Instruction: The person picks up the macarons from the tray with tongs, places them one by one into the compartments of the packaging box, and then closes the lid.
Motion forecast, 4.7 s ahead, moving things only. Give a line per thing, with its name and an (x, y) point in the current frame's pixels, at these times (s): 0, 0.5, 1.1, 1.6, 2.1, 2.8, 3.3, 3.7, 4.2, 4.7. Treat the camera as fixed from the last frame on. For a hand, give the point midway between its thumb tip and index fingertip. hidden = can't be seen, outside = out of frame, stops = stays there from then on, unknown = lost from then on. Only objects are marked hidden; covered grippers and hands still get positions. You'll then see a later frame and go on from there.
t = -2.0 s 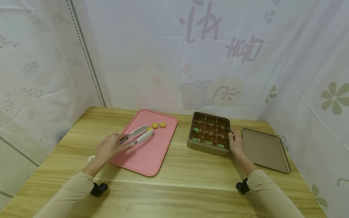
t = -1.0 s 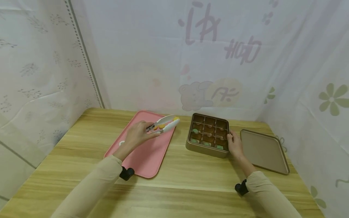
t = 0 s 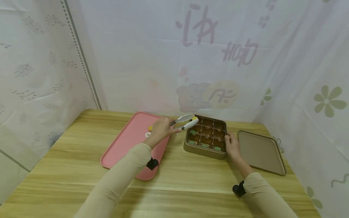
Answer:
white-tipped metal tongs: (176, 125) (179, 125) (179, 125) (169, 130) (145, 136) (129, 138) (130, 138) (130, 138) (131, 138) (132, 135)
left hand: (172, 130) (177, 129) (177, 128) (165, 134) (144, 139) (127, 143) (126, 142) (127, 142) (127, 142) (131, 137)

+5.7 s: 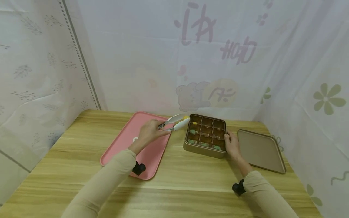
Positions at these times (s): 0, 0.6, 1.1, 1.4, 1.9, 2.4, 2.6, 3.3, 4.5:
white-tipped metal tongs: (165, 127) (182, 126) (187, 127) (188, 126) (188, 127) (185, 128) (178, 129) (141, 133) (139, 135)
yellow macaron: (186, 117) (202, 119) (206, 120) (206, 121) (206, 123) stops
left hand: (164, 129) (179, 130) (184, 130) (186, 130) (186, 131) (180, 133) (175, 133) (141, 135) (136, 139)

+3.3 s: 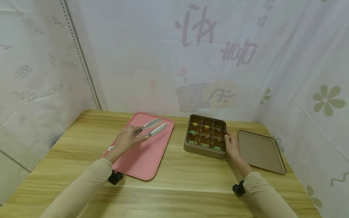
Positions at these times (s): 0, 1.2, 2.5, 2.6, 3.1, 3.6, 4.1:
white-tipped metal tongs: (141, 134) (139, 135) (152, 131) (155, 130) (175, 127) (190, 127) (199, 129)
yellow macaron: (159, 126) (160, 127) (173, 120) (177, 120) (196, 118) (210, 119) (218, 122)
left hand: (141, 136) (136, 139) (150, 135) (153, 134) (173, 129) (189, 128) (196, 132)

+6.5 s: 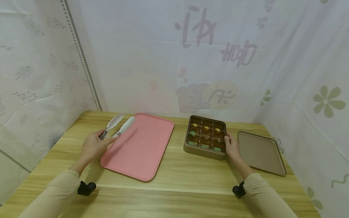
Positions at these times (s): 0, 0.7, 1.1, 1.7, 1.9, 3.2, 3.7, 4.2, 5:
white-tipped metal tongs: (107, 137) (80, 146) stops
square gold box lid: (261, 153) (261, 153) (261, 153) (261, 153) (261, 153) (260, 152) (260, 154) (260, 159) (263, 145)
left hand: (105, 134) (77, 143) (77, 145) (91, 132) (132, 131) (238, 157) (238, 160) (238, 157) (235, 150)
right hand: (223, 135) (223, 134) (224, 134) (235, 138) (252, 141) (281, 164) (283, 169) (284, 173) (285, 158)

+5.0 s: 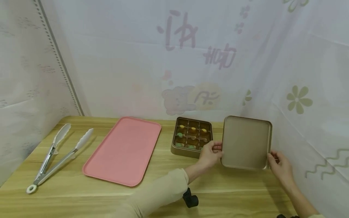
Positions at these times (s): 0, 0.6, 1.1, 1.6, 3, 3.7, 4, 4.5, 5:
square gold box lid: (246, 143) (235, 135) (216, 143) (206, 141) (195, 131) stops
left hand: (221, 149) (197, 138) (185, 136) (179, 134) (173, 127) stops
right hand: (266, 154) (248, 145) (237, 144) (226, 142) (209, 133) stops

